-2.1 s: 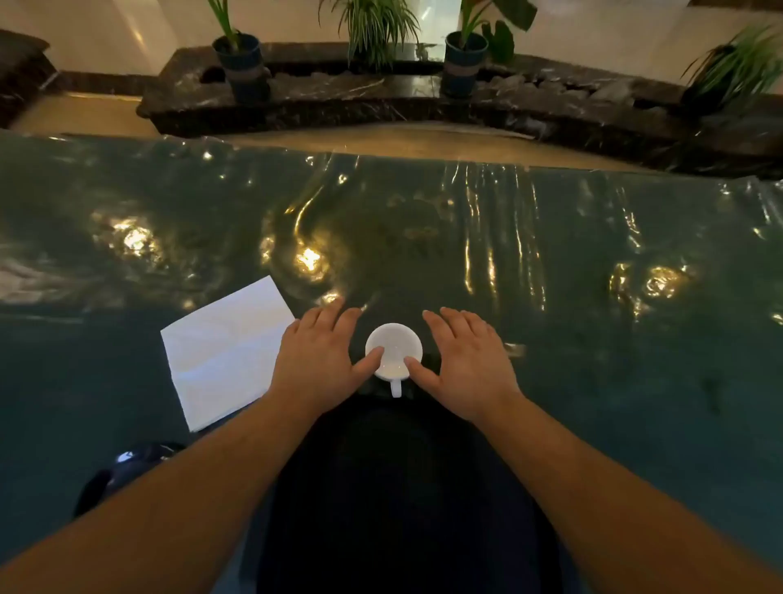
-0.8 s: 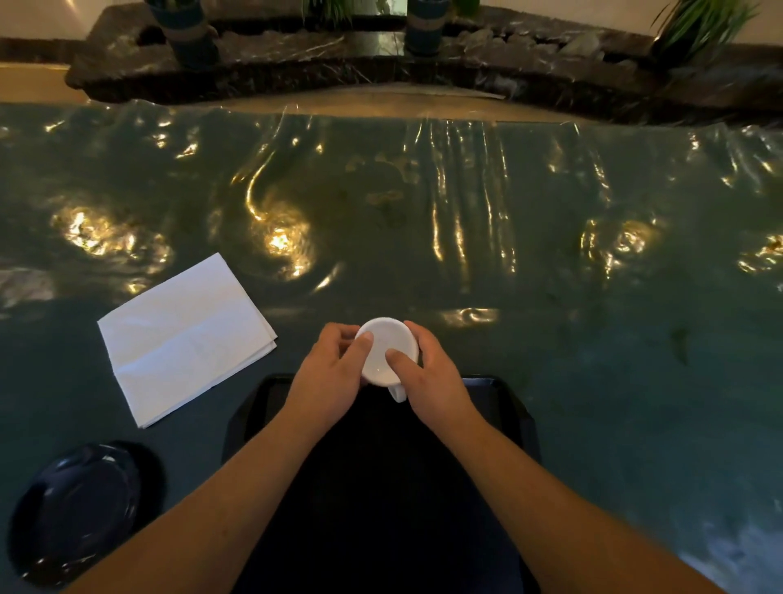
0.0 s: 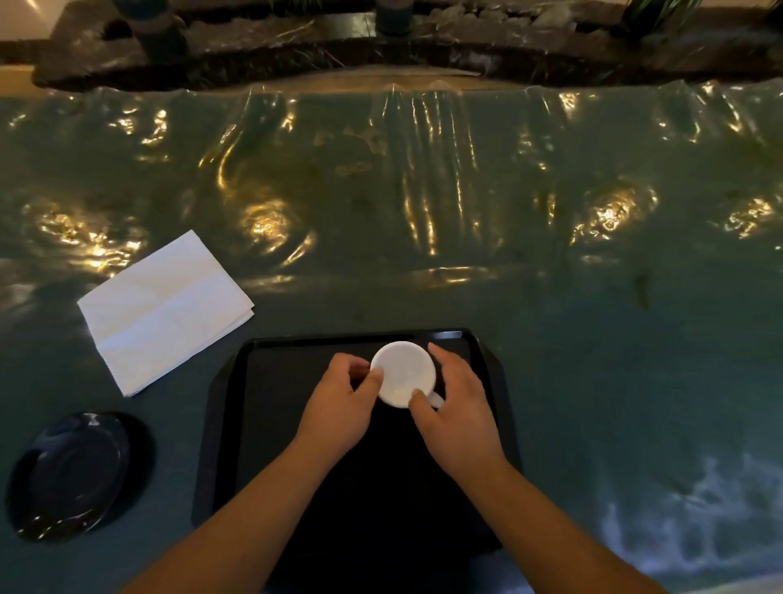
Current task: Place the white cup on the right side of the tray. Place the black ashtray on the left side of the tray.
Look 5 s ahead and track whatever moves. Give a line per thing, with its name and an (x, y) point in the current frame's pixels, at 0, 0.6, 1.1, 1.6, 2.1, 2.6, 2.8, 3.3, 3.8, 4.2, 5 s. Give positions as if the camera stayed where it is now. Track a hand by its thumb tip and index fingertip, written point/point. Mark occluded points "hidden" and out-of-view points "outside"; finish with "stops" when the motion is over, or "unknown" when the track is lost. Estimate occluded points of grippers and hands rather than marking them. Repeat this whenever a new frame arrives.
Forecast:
white cup: (403, 374) (409, 372) (413, 378) (411, 379) (429, 376) (448, 367) (451, 365) (461, 365) stops
left hand: (376, 365)/(367, 365) (381, 358)/(385, 348) (393, 382)/(382, 381) (387, 367)/(383, 353) (413, 381)/(409, 360) (435, 377)/(430, 356) (439, 373)/(433, 354) (311, 380)/(291, 346) (78, 459)/(33, 434) (35, 482)/outside (35, 495)/(12, 479)
right hand: (415, 392)/(426, 349) (429, 402)/(426, 411) (443, 382)/(447, 382) (439, 384)/(442, 373) (456, 375)/(455, 345) (441, 398)/(471, 339) (444, 395)/(476, 334) (344, 395)/(369, 328) (117, 461)/(129, 379) (70, 481)/(82, 401) (42, 495)/(83, 410)

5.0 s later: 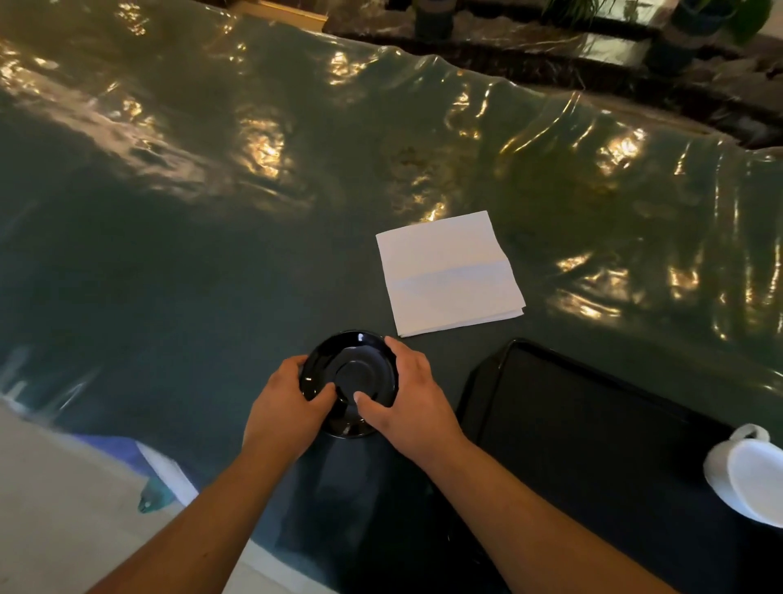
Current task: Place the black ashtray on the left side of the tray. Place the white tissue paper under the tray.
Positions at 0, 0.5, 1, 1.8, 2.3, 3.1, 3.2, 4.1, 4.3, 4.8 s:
round black ashtray dish: (351, 382) (417, 378) (520, 401) (557, 403) (550, 403) stops
white tissue paper: (449, 273) (449, 273) (449, 273) (449, 273) (449, 273) (448, 275) (445, 275) (592, 328) (633, 375) (639, 499)
left hand: (331, 383)/(313, 359) (398, 376)/(381, 352) (509, 400)/(493, 360) (562, 420)/(542, 367) (435, 314)/(408, 296) (392, 258)/(390, 269) (398, 263)/(397, 273) (528, 298)/(521, 315) (560, 351)/(547, 364) (564, 485)/(562, 424)
right hand: (355, 391)/(390, 334) (435, 392)/(473, 336) (549, 427)/(589, 375) (580, 443)/(623, 387) (536, 335)/(547, 308) (488, 251)/(494, 264) (482, 255)/(487, 265) (685, 335)/(663, 342) (724, 388)/(709, 397) (714, 553)/(717, 523)

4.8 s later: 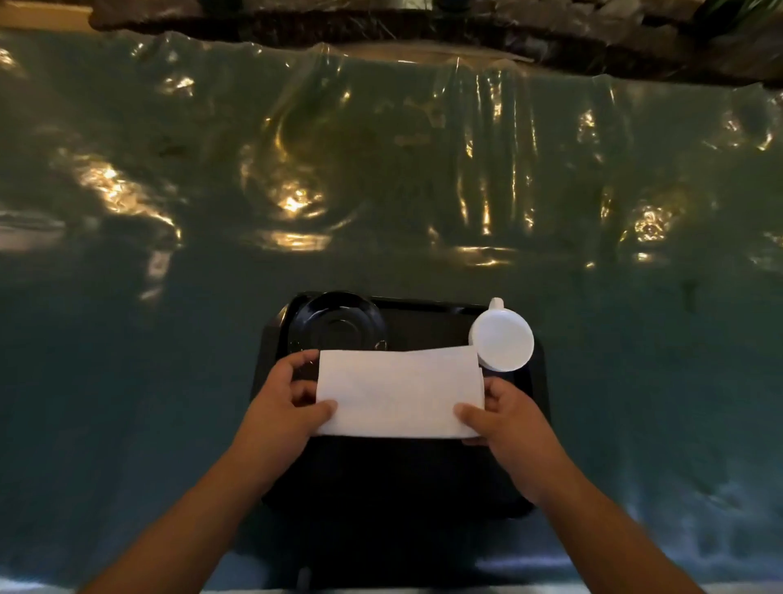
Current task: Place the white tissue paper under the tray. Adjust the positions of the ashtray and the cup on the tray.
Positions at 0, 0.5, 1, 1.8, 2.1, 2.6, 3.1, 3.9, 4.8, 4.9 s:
round black ashtray dish: (339, 333) (339, 333) (339, 333) (339, 336) (343, 337) (349, 339) (360, 338) (378, 336) (389, 337) (389, 338)
white tissue paper: (399, 392) (399, 434) stops
left hand: (331, 406)/(319, 356) (361, 454)/(359, 427) (337, 397)/(320, 362) (335, 382)/(297, 328) (339, 381)/(301, 322) (343, 384)/(308, 325) (355, 384)/(319, 325) (374, 379)/(339, 318) (384, 378)/(351, 316) (385, 379)/(352, 318)
right hand: (458, 410)/(459, 386) (448, 451)/(447, 417) (390, 421)/(384, 383) (337, 392)/(334, 355) (341, 394)/(338, 359) (346, 396)/(343, 361) (358, 394)/(354, 357) (375, 392)/(371, 357) (386, 391)/(380, 360) (385, 392)/(380, 361)

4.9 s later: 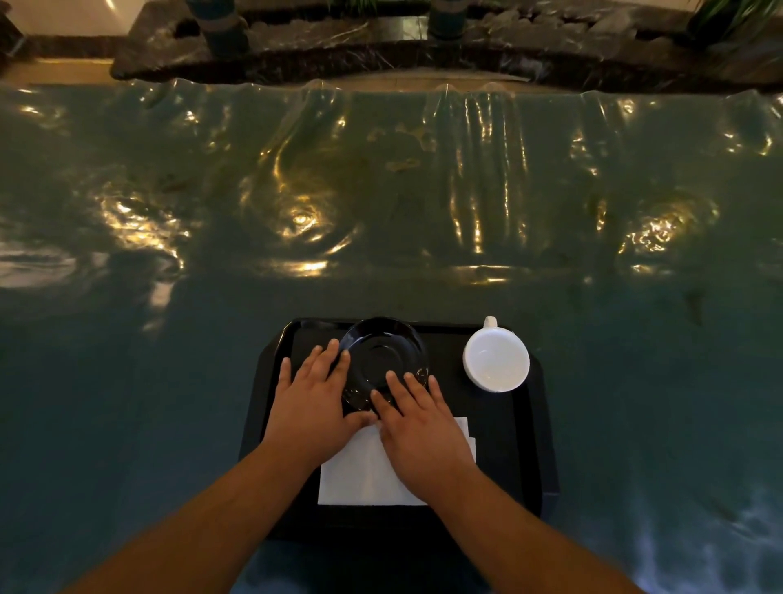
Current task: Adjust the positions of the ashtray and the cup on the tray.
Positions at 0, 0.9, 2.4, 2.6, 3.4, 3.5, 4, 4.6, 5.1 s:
left hand: (378, 405)/(345, 344) (474, 338)/(472, 340) (481, 333)/(477, 330) (480, 337)/(474, 333) (495, 334)/(465, 332) (493, 323)/(475, 316) (498, 338)/(485, 327) (479, 345)/(473, 329) (472, 345)/(456, 345)
right hand: (377, 419)/(374, 387) (523, 364)/(524, 366) (533, 362)/(529, 368) (534, 356)/(531, 361) (541, 332)/(543, 355) (539, 355)/(541, 366) (545, 369)/(533, 365) (528, 351)/(527, 349) (519, 342)/(517, 341)

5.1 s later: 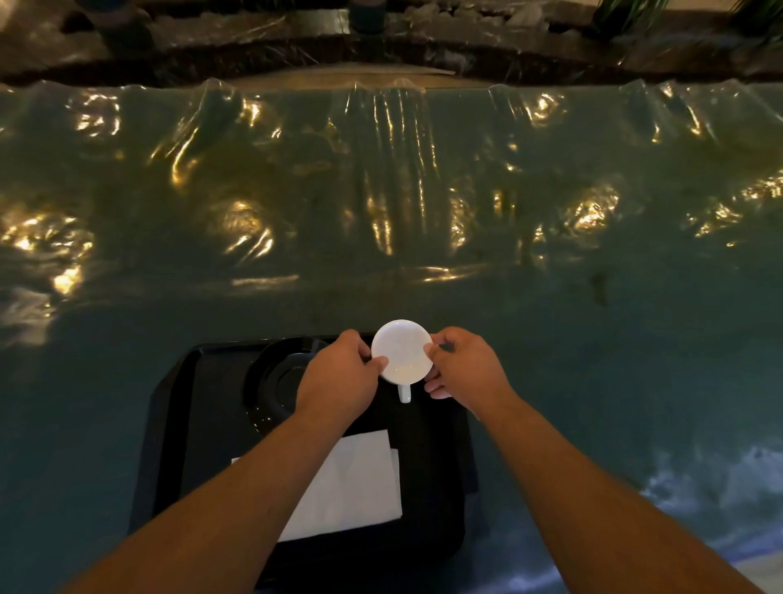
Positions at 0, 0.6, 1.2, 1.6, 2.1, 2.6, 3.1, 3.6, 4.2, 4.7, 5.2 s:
white cup: (403, 352) (368, 352) (356, 354) (345, 356) (343, 352) (346, 359) stops
round black ashtray dish: (286, 382) (286, 382) (288, 390) (272, 385) (272, 386) (273, 388) (271, 389) stops
white tissue paper: (333, 486) (333, 486) (333, 486) (333, 486) (333, 486) (333, 486) (333, 486) (333, 486) (327, 483) (323, 480) (314, 473)
left hand: (382, 353)/(366, 356) (344, 355)/(326, 364) (318, 438)/(243, 365) (291, 434)/(219, 345) (287, 437)/(226, 341) (278, 443)/(239, 332) (270, 445)/(255, 333) (258, 445)/(247, 408) (270, 509)/(272, 475) (263, 502)/(265, 470) (250, 489)/(254, 461)
right hand: (430, 345)/(428, 343) (394, 347)/(394, 346) (331, 391)/(374, 308) (330, 389)/(354, 316) (329, 387)/(354, 315) (329, 393)/(363, 324) (328, 388)/(359, 320) (339, 421)/(351, 372) (359, 504)/(347, 472) (350, 505)/(341, 473) (337, 500)/(330, 467)

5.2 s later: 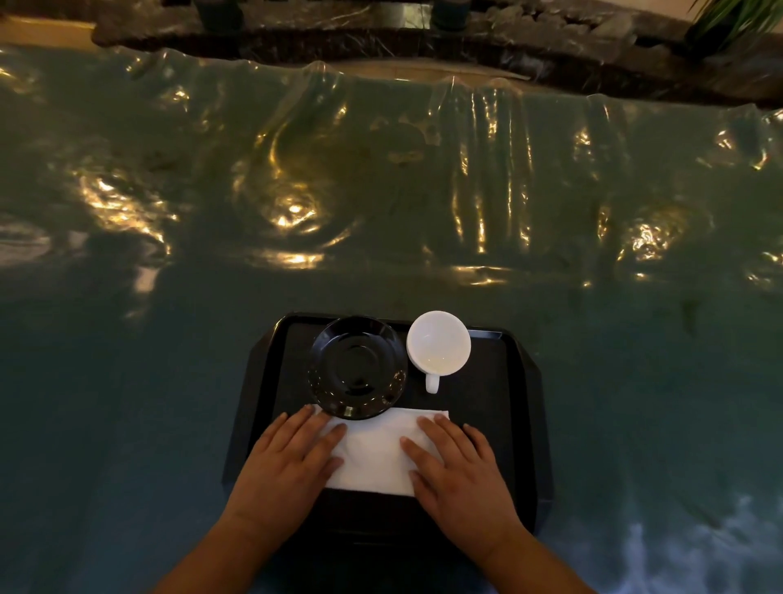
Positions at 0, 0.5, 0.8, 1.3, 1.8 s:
right hand: (413, 479)/(406, 447) (417, 469)/(409, 437) (418, 461)/(409, 429) stops

